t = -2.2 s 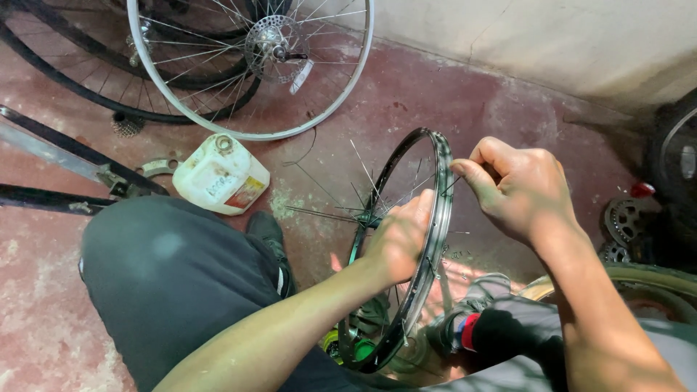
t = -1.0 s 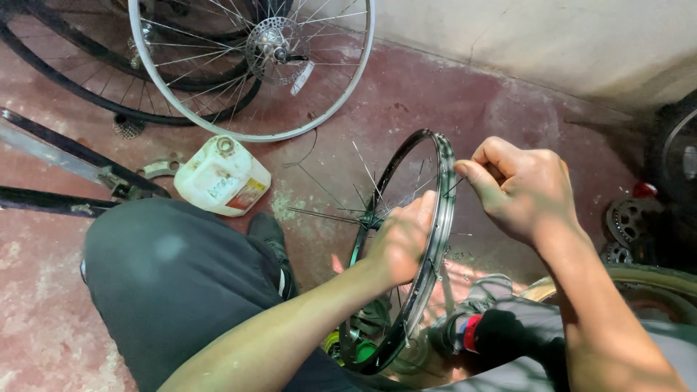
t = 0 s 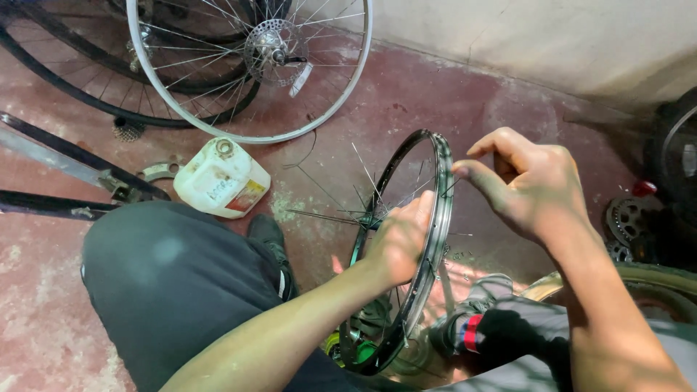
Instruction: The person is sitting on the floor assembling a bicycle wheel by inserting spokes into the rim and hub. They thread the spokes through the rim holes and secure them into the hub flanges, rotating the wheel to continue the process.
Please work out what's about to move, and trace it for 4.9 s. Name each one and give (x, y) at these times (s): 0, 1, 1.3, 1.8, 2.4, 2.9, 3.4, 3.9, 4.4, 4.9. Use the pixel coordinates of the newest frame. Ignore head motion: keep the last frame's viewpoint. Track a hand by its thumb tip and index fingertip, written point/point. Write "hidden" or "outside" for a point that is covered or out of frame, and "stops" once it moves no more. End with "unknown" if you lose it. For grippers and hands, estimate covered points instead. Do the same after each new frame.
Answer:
partly laced black bicycle wheel: (396, 250) (395, 250) (389, 235) (394, 228) (418, 185) (396, 180) (434, 165) (424, 172) stops
left hand: (420, 228)/(431, 219) (423, 218)/(429, 222) (432, 211)/(426, 177) (456, 213)/(446, 171) (378, 145)/(397, 139) (450, 264)/(459, 228) (434, 203)/(417, 183) (444, 184)/(437, 180) (434, 179)/(439, 183) (434, 190)/(431, 171)
right hand: (466, 168)/(475, 168) (462, 155)/(497, 185) (464, 163)/(484, 185) (427, 212)/(424, 219) (426, 179)/(428, 192) (426, 165)/(432, 184) (425, 156)/(425, 194) (461, 190)/(476, 193) (486, 197)/(484, 202) (471, 203)/(468, 190)

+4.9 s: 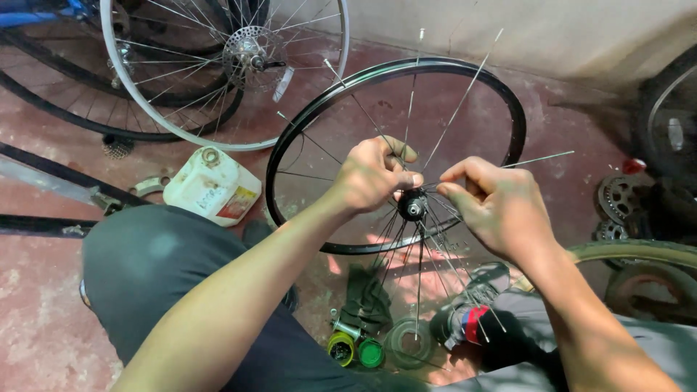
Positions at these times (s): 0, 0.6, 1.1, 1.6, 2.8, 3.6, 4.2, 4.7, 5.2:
partly laced black bicycle wheel: (400, 166) (403, 157) (392, 155) (396, 169) (395, 176) (399, 178) (397, 190) (393, 182) (404, 170)
left hand: (415, 182)/(412, 164) (409, 170)/(408, 154) (407, 173)/(402, 154) (414, 186)/(405, 166) (413, 200)/(412, 182) (430, 206)/(417, 183) (381, 105)/(370, 96) (388, 107)/(401, 133) (390, 122)/(411, 123)
right hand: (450, 191)/(447, 179) (436, 211)/(426, 206) (463, 211)/(475, 210) (479, 176)/(473, 172) (437, 185)/(444, 170) (450, 146)/(451, 170) (437, 160)/(445, 183) (446, 167)/(453, 183) (443, 167)/(453, 184)

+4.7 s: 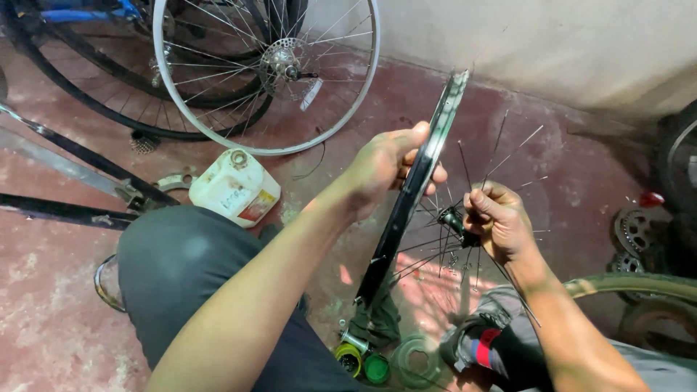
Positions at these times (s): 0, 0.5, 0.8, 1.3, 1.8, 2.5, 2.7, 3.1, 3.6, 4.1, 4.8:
partly laced black bicycle wheel: (419, 196) (431, 185) (431, 183) (439, 190) (444, 190) (443, 191) (442, 191) (441, 190) (441, 192) (444, 205) (419, 219)
left hand: (423, 124)/(432, 149) (424, 138)/(443, 141) (422, 136)/(443, 137) (427, 149)/(446, 150) (435, 159)/(457, 162) (430, 157)/(452, 157) (428, 157)/(451, 158) (427, 154)/(448, 161) (428, 154)/(447, 165) (439, 176)/(467, 172) (461, 221)/(447, 177)
right hand: (471, 185)/(477, 202) (468, 185)/(477, 203) (465, 187)/(476, 203) (467, 186)/(478, 202) (484, 175)/(482, 200) (475, 177)/(478, 203) (474, 176)/(477, 204) (473, 174)/(475, 202) (473, 175)/(476, 201) (474, 173)/(470, 196) (427, 195)/(431, 196)

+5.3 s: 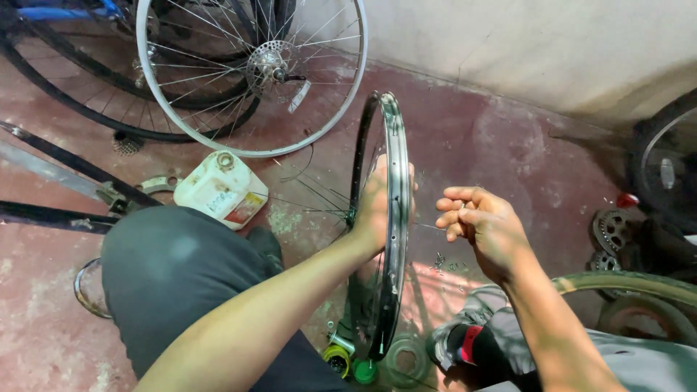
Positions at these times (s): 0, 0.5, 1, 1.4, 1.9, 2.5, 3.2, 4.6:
left hand: (400, 170)/(396, 175) (411, 172)/(398, 178) (412, 175)/(399, 180) (412, 175)/(403, 183) (411, 182)/(407, 188) (393, 158)/(402, 173) (412, 187)/(402, 192) (393, 176)/(420, 188)
right hand: (459, 210)/(448, 191) (459, 194)/(455, 195) (440, 206)/(432, 191) (429, 206)/(419, 200) (424, 211)/(420, 213) (423, 219)/(424, 214) (424, 220)/(426, 217) (411, 217)/(438, 230)

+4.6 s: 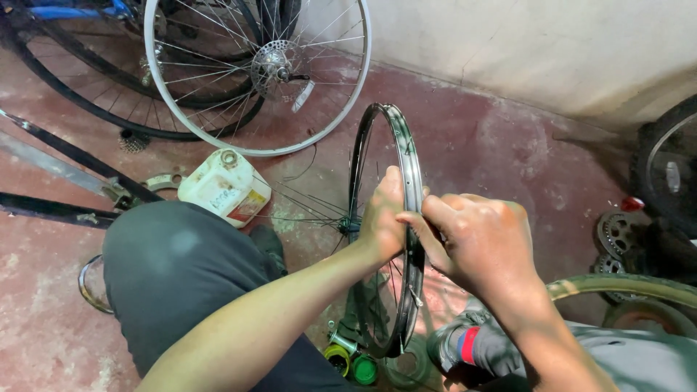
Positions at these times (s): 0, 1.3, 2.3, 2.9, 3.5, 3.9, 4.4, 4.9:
partly laced black bicycle wheel: (384, 230) (389, 232) (398, 236) stops
left hand: (395, 173)/(422, 185) (437, 211)/(414, 206) (448, 221)/(431, 217) (433, 222)/(433, 221) (428, 218)/(429, 225) (425, 212)/(427, 219) (414, 199)/(427, 214) (422, 198)/(429, 214)
right hand: (413, 213)/(440, 227) (461, 156)/(463, 159) (446, 174)/(442, 164) (445, 177)/(440, 173) (436, 165)/(457, 177) (437, 166)/(453, 179) (438, 167)/(448, 170) (439, 170)/(449, 171)

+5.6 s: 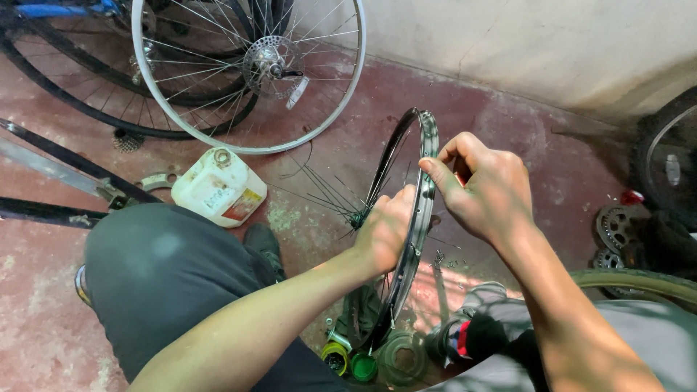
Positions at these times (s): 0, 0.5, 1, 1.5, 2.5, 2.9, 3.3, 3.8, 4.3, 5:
partly laced black bicycle wheel: (392, 232) (392, 232) (388, 225) (390, 217) (417, 170) (424, 167) (442, 166) (448, 168) (426, 154) (436, 169)
left hand: (413, 201)/(426, 210) (429, 202)/(425, 211) (435, 196)/(416, 185) (430, 204)/(426, 167) (381, 118)/(386, 110) (430, 215)/(437, 189) (426, 210)/(428, 173) (432, 198)/(439, 184) (425, 152)/(428, 164) (440, 197)/(428, 174)
right hand: (432, 164)/(446, 171) (432, 166)/(444, 170) (455, 160)/(462, 175) (427, 206)/(426, 196) (426, 185)/(429, 199) (439, 183)/(433, 192) (445, 188)/(445, 207) (446, 195)/(442, 193) (468, 224)/(468, 217) (488, 161)/(468, 152)

